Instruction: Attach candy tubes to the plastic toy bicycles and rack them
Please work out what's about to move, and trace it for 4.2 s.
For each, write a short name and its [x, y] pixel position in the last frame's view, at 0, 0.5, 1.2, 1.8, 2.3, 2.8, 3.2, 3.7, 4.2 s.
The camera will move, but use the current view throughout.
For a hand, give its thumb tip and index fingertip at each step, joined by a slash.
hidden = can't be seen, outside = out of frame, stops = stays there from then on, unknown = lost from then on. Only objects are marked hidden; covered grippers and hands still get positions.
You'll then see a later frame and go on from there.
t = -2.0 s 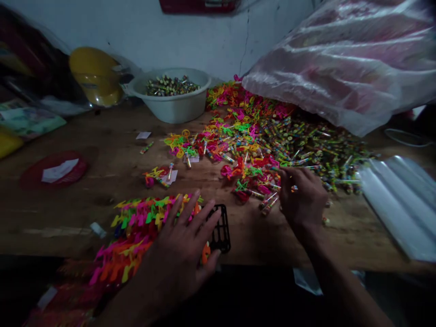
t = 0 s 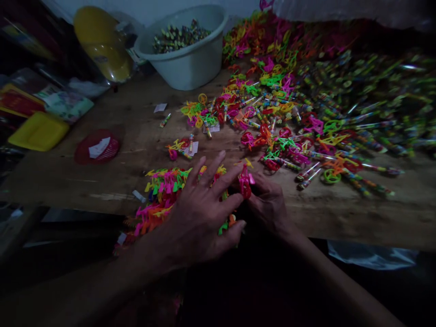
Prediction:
pink toy bicycle with yellow handlebar and candy tube: [245, 180] [237, 186] [229, 181] stops
green toy bicycle with red wheels and candy tube: [279, 153] [279, 153] [279, 153] [278, 150] [270, 175] [271, 178] [263, 184] [261, 212] [259, 210]
left hand: [239, 223]/[242, 205] [223, 208]/[228, 185] [235, 187]/[237, 170] [223, 179]/[237, 159] [230, 178]/[237, 168] [244, 199]/[240, 164] [242, 194]/[238, 157] [235, 197]/[231, 161] [231, 196]/[229, 161]
right hand: [243, 189]/[235, 181] [238, 190]/[232, 185] [234, 192]/[230, 192] [282, 166]/[280, 160] [276, 184]/[274, 183] [276, 192]/[277, 183] [280, 200]/[275, 191] [262, 215]/[260, 205] [254, 218]/[247, 211]

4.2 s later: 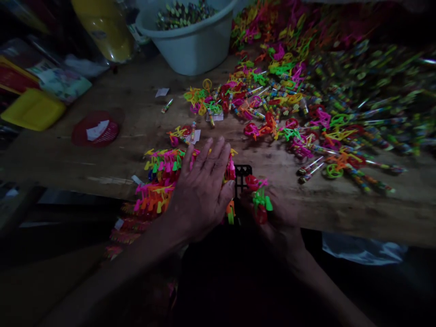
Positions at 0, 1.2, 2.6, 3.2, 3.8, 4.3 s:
green toy bicycle with red wheels and candy tube: [260, 200] [238, 194] [238, 206] stops
yellow toy bicycle with pink wheels and candy tube: hidden [305, 141] [295, 148] [307, 140] [348, 151] [361, 157]
left hand: [233, 183]/[234, 148] [243, 193]/[242, 190] [252, 195]/[255, 170] [248, 192]/[254, 161] [294, 165]/[285, 159] [309, 164]/[304, 162]
right hand: [255, 208]/[248, 200] [241, 205]/[234, 207] [294, 154]/[296, 153] [302, 159]/[300, 158] [303, 183]/[295, 178] [305, 191]/[287, 183]

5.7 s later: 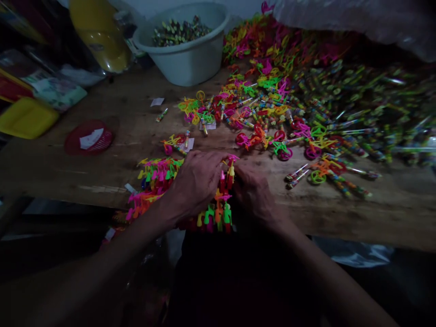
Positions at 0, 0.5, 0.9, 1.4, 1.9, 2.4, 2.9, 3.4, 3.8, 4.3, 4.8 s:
orange toy bicycle with green wheel and candy tube: [260, 138] [260, 138] [260, 138] [260, 138] [260, 138] [270, 142] [291, 158] [264, 190] [276, 210] [245, 202] [241, 216]
left hand: [223, 166]/[232, 158] [223, 167]/[232, 158] [225, 165]/[232, 157] [235, 167]/[232, 153] [233, 168]/[236, 161] [235, 166]/[238, 160] [237, 166]/[240, 160] [237, 168]/[238, 161] [242, 180]/[240, 147] unknown
right hand: [233, 178]/[226, 177] [234, 178]/[225, 174] [233, 182]/[225, 177] [233, 182]/[223, 179] [269, 128]/[262, 124] [283, 151]/[277, 146] [305, 167]/[302, 163] [274, 198]/[273, 192] [274, 210]/[277, 202] [244, 211]/[239, 203] [241, 212]/[233, 215]

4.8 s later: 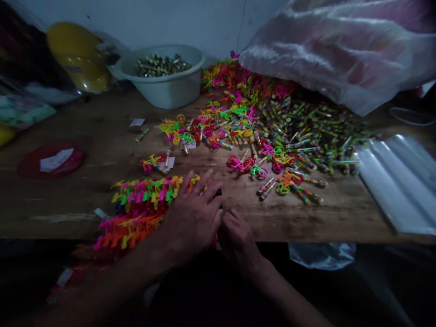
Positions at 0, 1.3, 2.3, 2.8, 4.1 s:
green toy bicycle with pink wheels and candy tube: [258, 172] [234, 181] [214, 192] [210, 189] [214, 195]
pink toy bicycle with red wheels and candy tube: [240, 164] [240, 164] [240, 164] [240, 164] [244, 187]
left hand: [222, 211]/[228, 197] [212, 177]/[214, 165] [212, 176]/[216, 173] [219, 185]/[220, 171] [215, 189]/[218, 170]
right hand: [218, 228]/[211, 231] [243, 192]/[239, 188] [219, 200]/[212, 200] [229, 192]/[220, 187] [251, 196]/[250, 194]

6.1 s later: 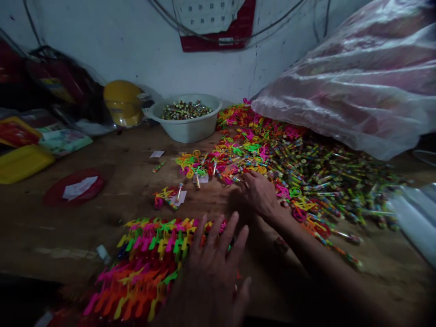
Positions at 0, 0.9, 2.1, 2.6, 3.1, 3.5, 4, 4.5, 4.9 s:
pink toy bicycle with red wheels and candy tube: [238, 287] [238, 310] stops
orange toy bicycle with pink wheels and candy tube: [230, 174] [244, 230] [235, 246] [236, 242] [234, 239] [236, 235] [237, 244] [237, 240] [237, 248]
left hand: [244, 274]/[250, 229] [232, 228]/[241, 207] [242, 230]/[245, 227] [243, 228]/[247, 225] [248, 229]/[247, 219] [232, 213]/[243, 208] [240, 226]/[247, 220] [239, 227]/[241, 217] [238, 226]/[239, 218]
right hand: [243, 183]/[241, 182] [244, 244]/[238, 246] [238, 251]/[230, 242] [244, 268]/[240, 268] [248, 270]/[244, 277] [247, 280]/[236, 273] [236, 252]/[230, 243] [238, 250]/[229, 255] [240, 254]/[231, 258]

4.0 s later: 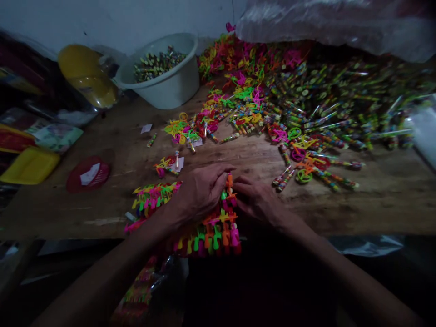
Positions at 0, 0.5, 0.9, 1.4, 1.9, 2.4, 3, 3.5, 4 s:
orange toy bicycle with pink wheels and candy tube: [231, 190] [231, 188] [231, 194] [230, 194] [231, 196] [230, 191] [230, 191] [233, 181] [246, 188]
left hand: [227, 174]/[237, 168] [229, 176]/[232, 167] [228, 175]/[232, 169] [235, 182]/[238, 181] [234, 178]/[239, 161] [211, 171]/[226, 161] [220, 179]/[226, 162] [227, 175]/[227, 159] [227, 178]/[227, 181]
right hand: [233, 197]/[227, 191] [234, 195]/[227, 200] [236, 198]/[228, 202] [233, 202]/[224, 198] [237, 201]/[227, 191] [243, 209]/[238, 205] [237, 199]/[220, 198] [239, 192]/[230, 190] [260, 200]/[256, 192]

